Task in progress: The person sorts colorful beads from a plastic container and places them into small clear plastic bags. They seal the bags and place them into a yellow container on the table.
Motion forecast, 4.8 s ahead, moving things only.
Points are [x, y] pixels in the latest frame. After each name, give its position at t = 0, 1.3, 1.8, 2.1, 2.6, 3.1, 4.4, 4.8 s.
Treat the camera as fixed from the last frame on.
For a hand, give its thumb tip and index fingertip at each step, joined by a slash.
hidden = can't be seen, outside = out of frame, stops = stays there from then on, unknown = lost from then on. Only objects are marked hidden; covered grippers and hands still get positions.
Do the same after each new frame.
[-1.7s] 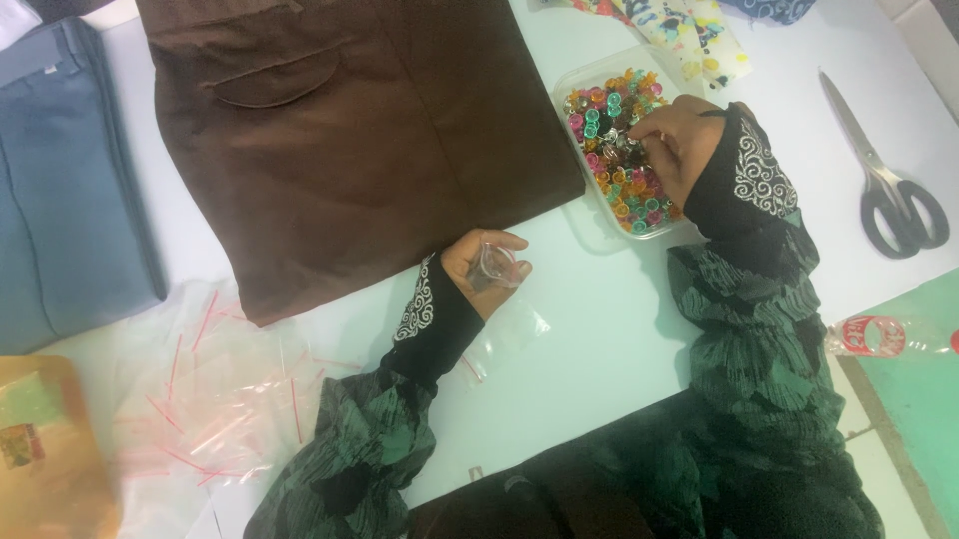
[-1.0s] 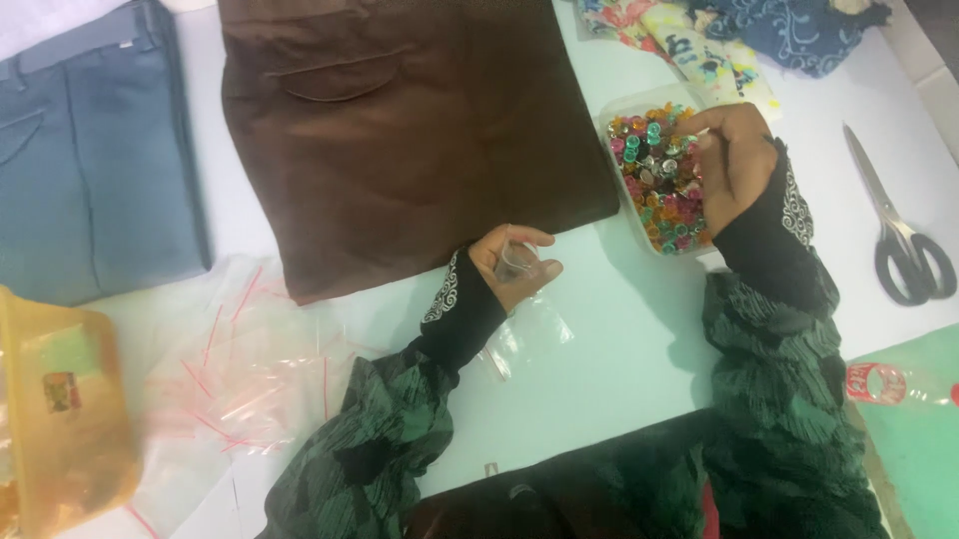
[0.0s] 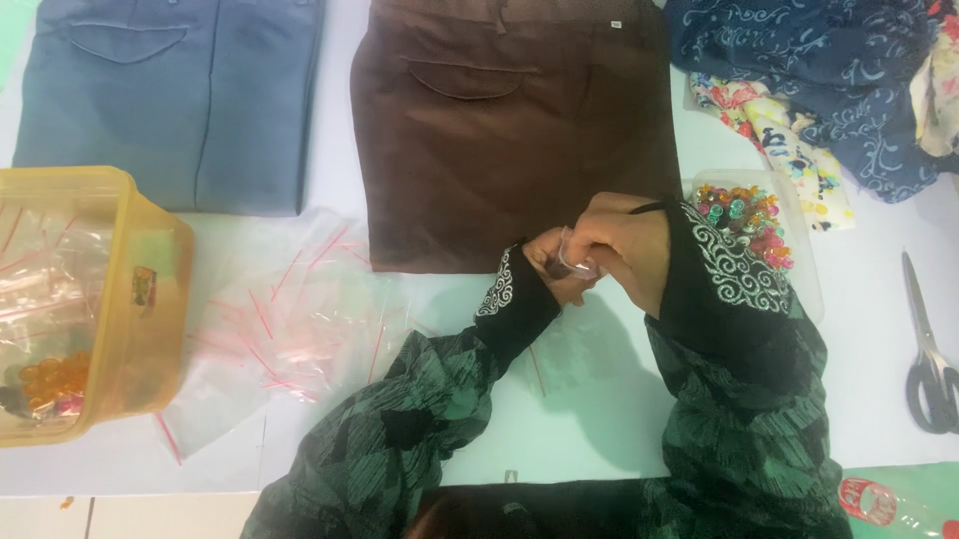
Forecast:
small clear zip bag with silver beads: [571, 256] [553, 285] [603, 238] [604, 247] [593, 272] [572, 254] [570, 238] [564, 240]
left hand: [613, 283]/[604, 251] [593, 287]/[598, 278] [541, 215]/[642, 235] [559, 222]/[648, 239] [619, 289]/[630, 290] [600, 281]/[611, 274] [597, 262]/[607, 259] [593, 264]/[605, 260]
right hand: [577, 246]/[577, 263] [574, 266]/[571, 257] [645, 201]/[640, 210] [632, 197]/[606, 203] [794, 171]/[758, 168] [776, 148]/[750, 133] [714, 168]/[718, 150] [709, 173]/[709, 169]

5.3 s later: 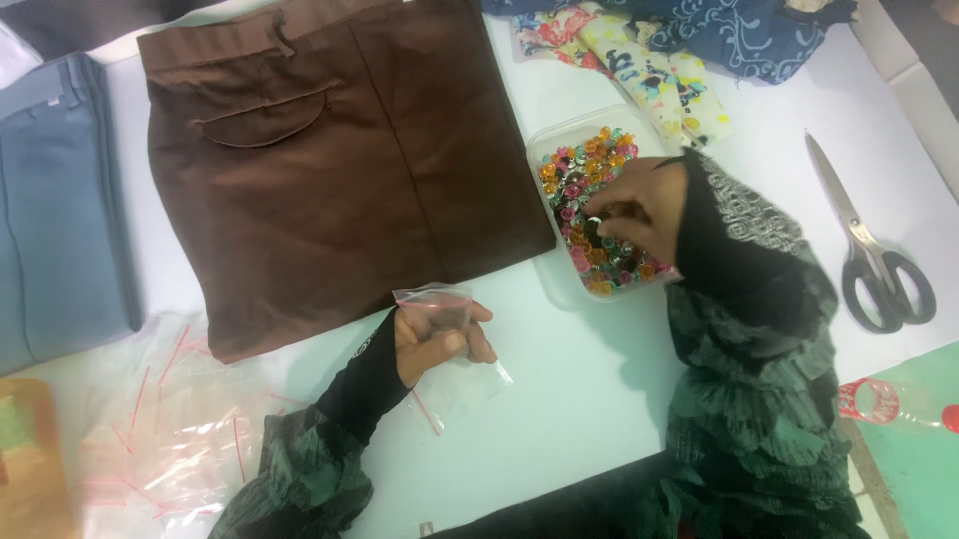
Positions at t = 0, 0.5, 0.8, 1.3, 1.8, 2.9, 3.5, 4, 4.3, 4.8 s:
small clear zip bag with silver beads: [433, 316] [421, 307] [438, 303] [500, 243] [528, 212] [529, 201] [450, 239] [457, 251] [453, 234] [440, 265]
left hand: [467, 332]/[486, 316] [460, 308]/[460, 288] [484, 303]/[464, 298] [474, 233]/[498, 236] [490, 217]/[489, 221] [513, 184]/[504, 180] [465, 246]/[474, 235] [484, 272]/[470, 246] [467, 277]/[465, 241] [448, 251]/[441, 242]
right hand: [596, 219]/[591, 210] [580, 220]/[585, 212] [526, 235]/[530, 238] [454, 282]/[460, 276] [465, 210]/[468, 202] [470, 229]/[459, 226] [470, 226]/[470, 207] [468, 229]/[468, 234] [475, 217]/[472, 222] [453, 238]/[456, 239]

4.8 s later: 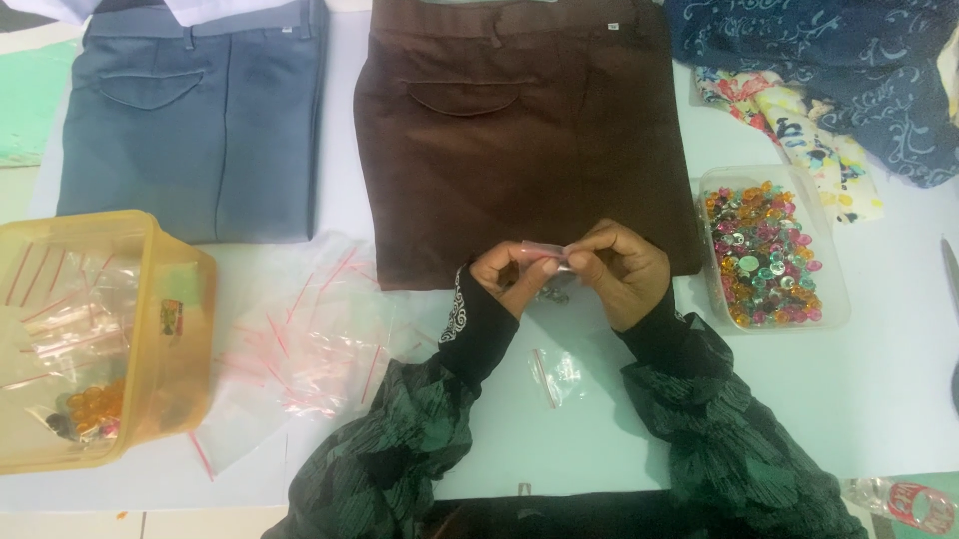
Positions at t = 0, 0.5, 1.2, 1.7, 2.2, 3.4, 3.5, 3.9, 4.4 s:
small clear zip bag with silver beads: [551, 271] [551, 273] [556, 277] [573, 262] [566, 277] [568, 274] [564, 276] stops
left hand: [567, 261]/[560, 251] [555, 260]/[552, 256] [552, 256]/[561, 262] [569, 261]/[572, 255] [560, 257]/[565, 261] [562, 255]/[564, 249] [557, 252]/[563, 253] [551, 246]/[557, 252] [559, 251]/[562, 245]

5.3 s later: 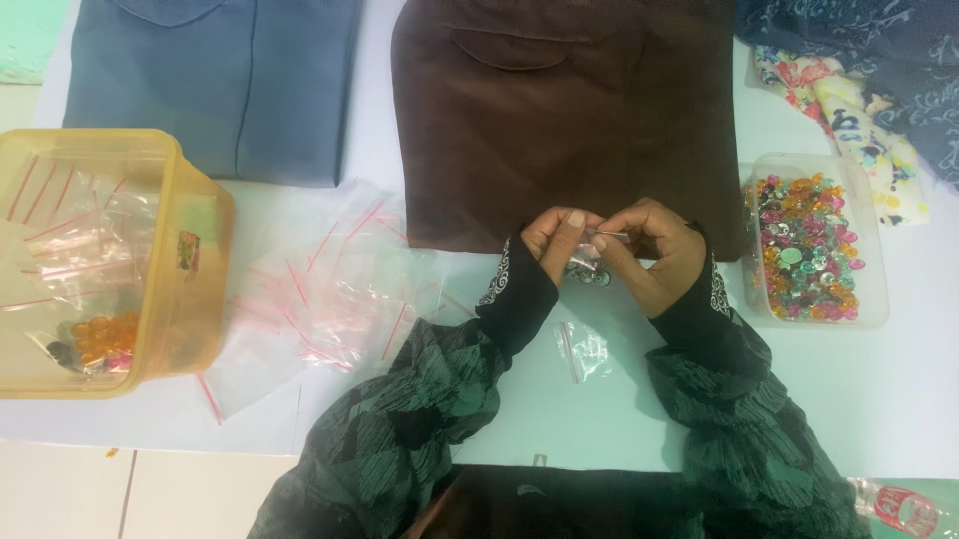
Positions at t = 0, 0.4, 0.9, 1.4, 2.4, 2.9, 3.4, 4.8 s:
small clear zip bag with silver beads: [589, 256] [588, 257] [588, 258] [588, 258] [596, 245] [596, 241] [593, 243] [571, 305]
left hand: [578, 213]/[600, 221] [576, 211]/[601, 221] [587, 218]/[601, 219] [588, 217]/[601, 218] [605, 218]/[609, 212] [607, 212]/[613, 218] [606, 214]/[610, 216] [564, 313]/[571, 293]
right hand: [596, 234]/[603, 229] [595, 233]/[601, 227] [592, 236]/[596, 224] [590, 234]/[595, 221] [616, 216]/[615, 222] [615, 218]/[617, 228] [603, 225]/[610, 224] [592, 278]/[583, 281]

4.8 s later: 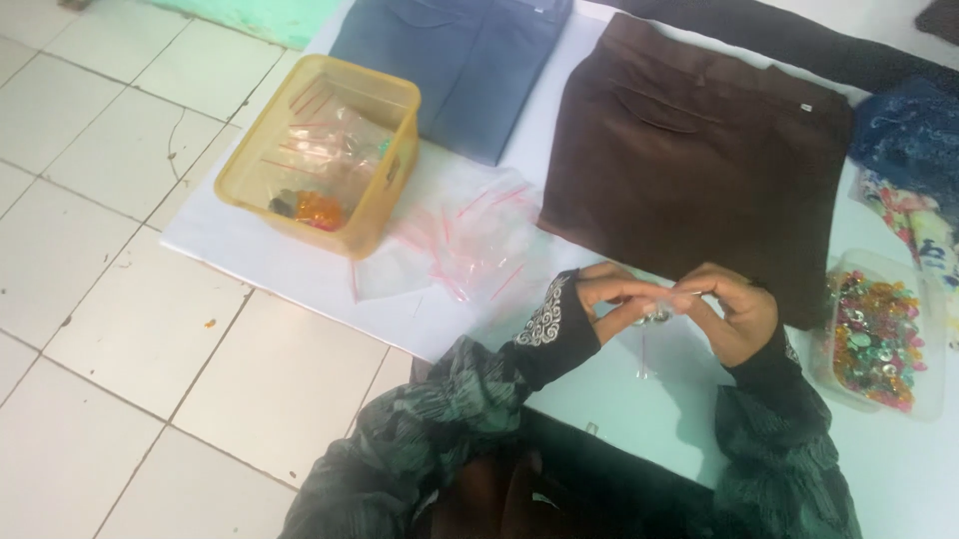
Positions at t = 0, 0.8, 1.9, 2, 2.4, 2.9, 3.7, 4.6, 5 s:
small clear zip bag with silver beads: [658, 305] [345, 214] [382, 180] stops
small empty clear zip bag: [667, 356] [667, 356] [667, 356] [667, 356] [667, 356] [667, 356] hidden [745, 209] [743, 200]
clear zip bag with red strip: hidden hidden hidden hidden [533, 229] [592, 218] [534, 224] hidden hidden
left hand: [652, 306]/[663, 292] [358, 200]/[366, 186] [354, 173]/[368, 176] [362, 173]/[374, 176] [379, 170]/[389, 173] [416, 209]/[421, 205] [591, 344]/[612, 285] [710, 229]/[708, 192] [697, 221]/[695, 218]
right hand: [678, 295]/[668, 297] [394, 196]/[401, 191] [483, 180]/[473, 164] [521, 197]/[514, 177] [532, 243]/[528, 213] [588, 215]/[595, 212] [587, 209]/[593, 176] [722, 211]/[726, 220] [722, 217]/[739, 206]

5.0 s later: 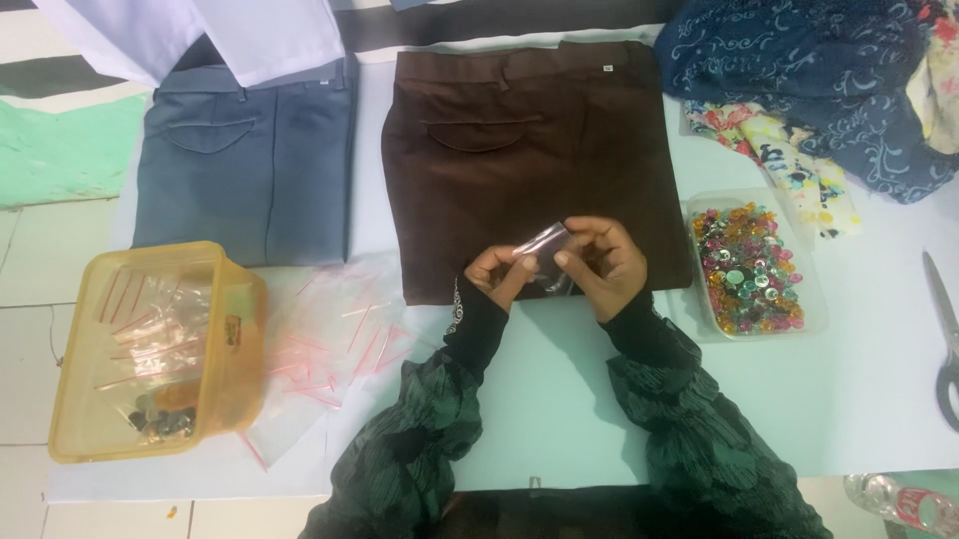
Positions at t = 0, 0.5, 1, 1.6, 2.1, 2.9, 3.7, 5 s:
small empty clear zip bag: [545, 258] [539, 257] [537, 258] [529, 246] [528, 253] [515, 272] [499, 272] [545, 271]
left hand: [538, 258]/[537, 254] [538, 253]/[538, 251] [542, 262]/[519, 260] [553, 267]/[527, 234] [552, 271]/[540, 229] [551, 276]/[543, 232] [560, 264]/[543, 249] [593, 276]/[586, 250]
right hand: [555, 251]/[568, 230] [548, 256]/[561, 232] [540, 265]/[527, 258] [551, 256]/[545, 248] [527, 264]/[519, 247] [534, 271]/[531, 254] [536, 277]/[537, 270] [660, 212]/[659, 193]

